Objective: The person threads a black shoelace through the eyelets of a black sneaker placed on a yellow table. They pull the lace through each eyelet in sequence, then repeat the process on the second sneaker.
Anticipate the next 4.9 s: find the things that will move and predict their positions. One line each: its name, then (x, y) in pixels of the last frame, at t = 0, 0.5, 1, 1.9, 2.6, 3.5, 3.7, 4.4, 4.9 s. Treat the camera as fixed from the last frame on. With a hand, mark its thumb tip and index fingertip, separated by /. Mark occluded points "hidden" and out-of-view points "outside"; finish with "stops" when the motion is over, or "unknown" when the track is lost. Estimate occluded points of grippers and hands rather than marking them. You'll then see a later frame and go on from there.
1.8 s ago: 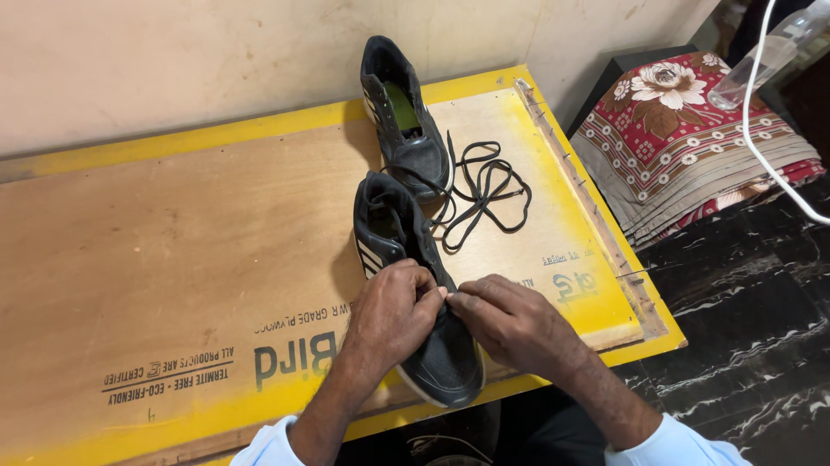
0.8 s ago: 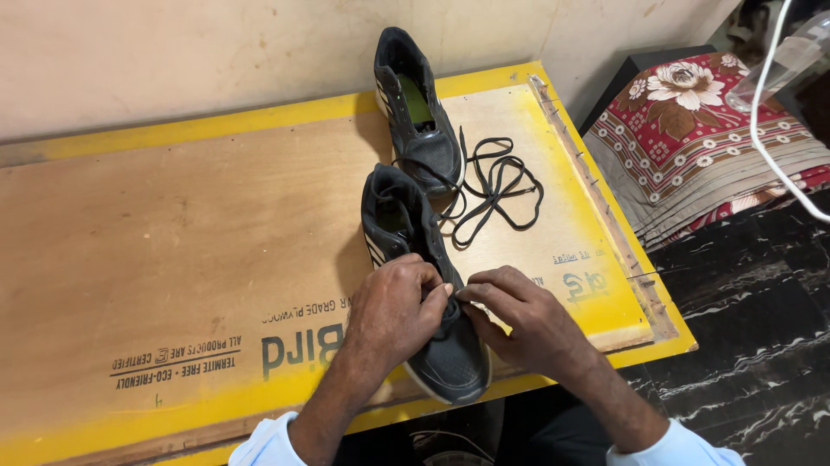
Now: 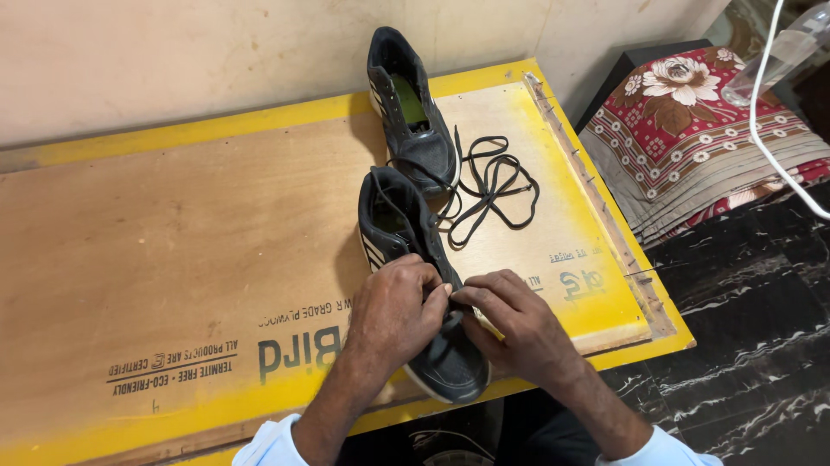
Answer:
black shoelace: (453, 299) (455, 300) (453, 300) (527, 263) (523, 227) (500, 262) (518, 254) (539, 236) (566, 341)
left hand: (443, 290)/(433, 297) (444, 289)/(433, 296) (442, 291)/(431, 297) (443, 290)/(432, 297) (445, 289)/(434, 295) (443, 291)/(432, 299) (443, 287)/(434, 295) (445, 286)/(438, 284) (410, 291)/(413, 274)
right hand: (464, 320)/(457, 292) (464, 313)/(464, 290) (455, 327)/(461, 292) (532, 265)/(534, 257) (526, 253)/(520, 252) (463, 313)/(469, 296) (521, 255)/(522, 247) (581, 196)/(583, 194) (536, 395)/(541, 381)

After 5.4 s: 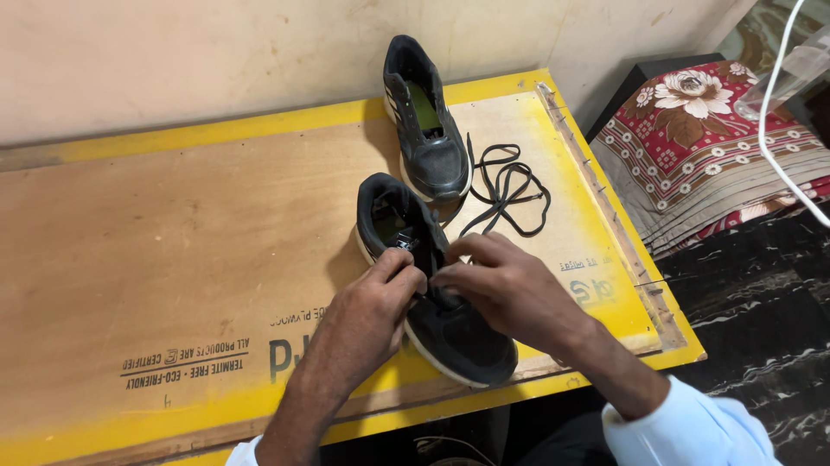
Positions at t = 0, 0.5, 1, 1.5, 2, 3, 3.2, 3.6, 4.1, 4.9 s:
black sneaker with white stripes: (433, 281) (432, 281) (435, 284) (431, 282) (433, 282) (437, 281) (435, 282) (436, 280) (436, 278) (436, 263)
black shoelace: (454, 249) (510, 319) (444, 276) (448, 297) (451, 268) (467, 241) (467, 237) (455, 236) (468, 243) (470, 223)
right hand: (456, 293)/(441, 279) (456, 248)/(440, 227) (450, 278)/(442, 265) (448, 304)/(439, 294) (461, 266)/(433, 251) (480, 234)/(463, 224) (457, 309)/(438, 306) (472, 286)/(432, 264) (477, 235)/(458, 218) (448, 266)/(439, 252)

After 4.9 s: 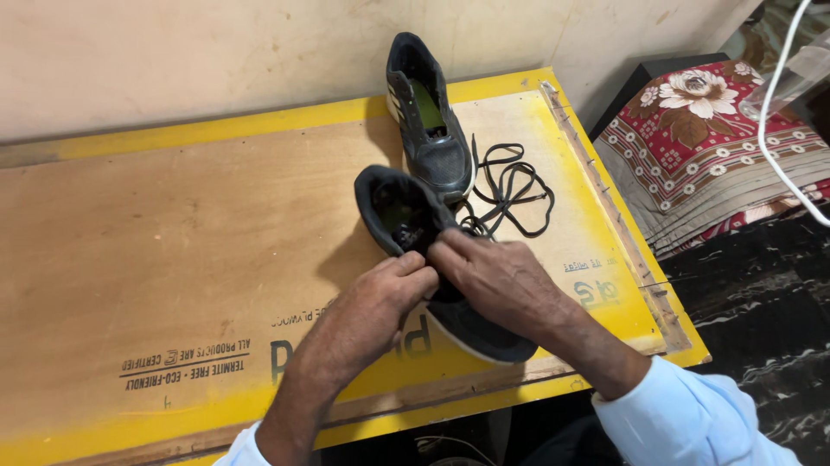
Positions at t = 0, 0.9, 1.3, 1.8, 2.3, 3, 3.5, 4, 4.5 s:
black sneaker with white stripes: (438, 265) (444, 300) stops
black shoelace: (472, 225) (479, 256) (480, 253) (485, 273) (478, 256) (486, 268) (482, 259) (491, 229) (484, 233)
left hand: (418, 302)/(432, 291) (456, 268)/(450, 251) (459, 258)/(452, 235) (427, 250)/(424, 216) (468, 300)/(455, 233) (447, 267)/(449, 238) (462, 237)/(448, 243) (446, 244)/(435, 248) (447, 245)/(435, 249)
right hand: (451, 268)/(441, 254) (476, 296)/(483, 288) (472, 281)/(478, 269) (453, 320)/(450, 305) (472, 257)/(476, 240) (482, 249)/(484, 230) (476, 253)/(481, 234) (540, 173)/(547, 166) (503, 197)/(512, 195)

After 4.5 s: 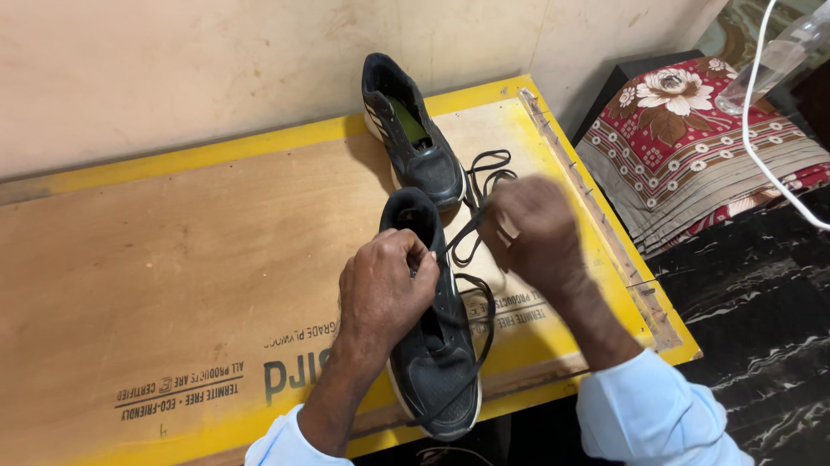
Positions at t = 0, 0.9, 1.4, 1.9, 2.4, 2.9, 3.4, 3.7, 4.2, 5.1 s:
black shoelace: (467, 246) (476, 313) (479, 310) (448, 263) (459, 250) (464, 238) (451, 246) (485, 239) (469, 241) (487, 233)
left hand: (430, 260)/(419, 265) (419, 263)/(409, 268) (422, 262)/(412, 267) (421, 263)/(410, 268) (421, 261)/(410, 266) (421, 261)/(410, 265) (420, 261)/(410, 266) (419, 264)/(408, 268) (419, 264)/(409, 267) (435, 285)/(414, 284)
right hand: (482, 210)/(490, 208) (447, 272)/(438, 243) (441, 267)/(445, 258) (457, 267)/(449, 247) (481, 237)/(460, 215) (482, 225)/(478, 203) (463, 244)/(456, 234) (507, 180)/(510, 177) (479, 213)/(476, 211) (453, 282)/(452, 247)

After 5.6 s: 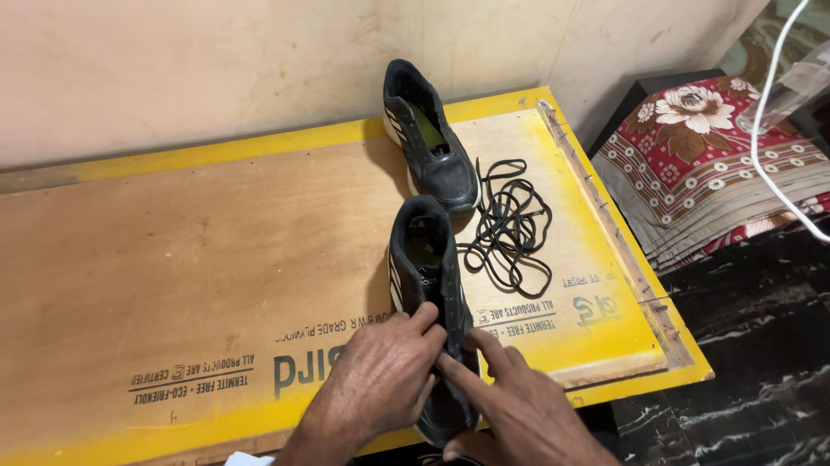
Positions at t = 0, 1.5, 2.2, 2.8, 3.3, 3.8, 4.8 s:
black sneaker with white stripes: (433, 317) (358, 140) (364, 137) stops
black sneaker with green insole: (429, 138) (414, 121) (422, 128) (426, 127) stops
black shoelace: (507, 252) (507, 252) (507, 252) (505, 237) (505, 232) (510, 228) (317, 247)
left hand: (427, 373)/(429, 349) (361, 184)/(357, 152) (381, 189)/(348, 121) (450, 222)/(452, 184) (432, 211)/(438, 185) (492, 228)/(488, 190) (201, 122)/(201, 128)
right hand: (462, 459)/(441, 352) (402, 218)/(400, 170) (436, 225)/(443, 153) (515, 240)/(509, 233) (538, 222)/(519, 216) (517, 195)/(518, 192) (534, 195)/(526, 202)

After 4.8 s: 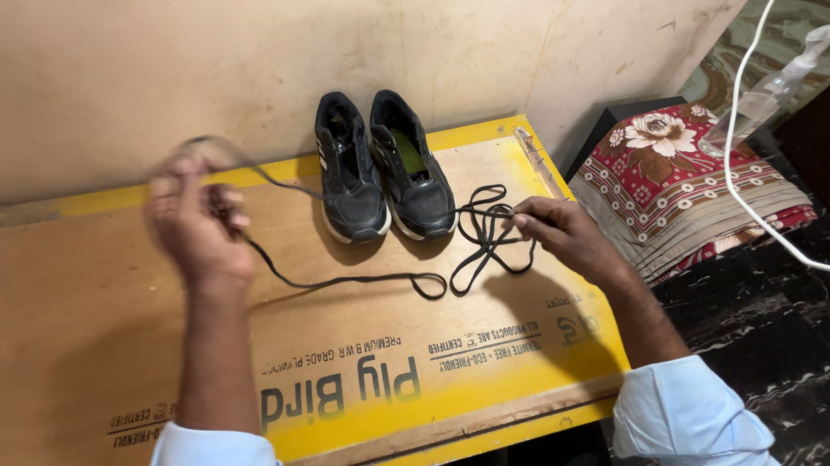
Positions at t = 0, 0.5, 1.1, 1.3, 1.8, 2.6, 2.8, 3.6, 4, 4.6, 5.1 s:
black shoelace: (305, 282) (441, 267) (421, 272) (419, 275) (422, 284) (400, 294) stops
black shoelace: (490, 236) (490, 236) (490, 236) (492, 237) (498, 236) (479, 254) (470, 213) (466, 238) (460, 232) (418, 235) (406, 240)
left hand: (190, 160)/(191, 166) (458, 257)/(456, 264) (416, 241)/(413, 257) (416, 247)/(411, 253) (444, 259)/(438, 231) (410, 178)/(424, 187) (241, 141)/(257, 148) (302, 181)/(311, 184) (333, 193)/(349, 205) (409, 241)/(422, 246) (410, 244)/(417, 256)
right hand: (515, 220)/(507, 227) (484, 248)/(474, 244) (523, 224)/(516, 221) (521, 245)/(520, 236) (542, 230)/(547, 232) (484, 263)/(474, 270) (521, 220)/(510, 225) (498, 238)/(494, 235) (493, 237)/(489, 232) (426, 248)/(423, 237) (429, 247)/(423, 238)

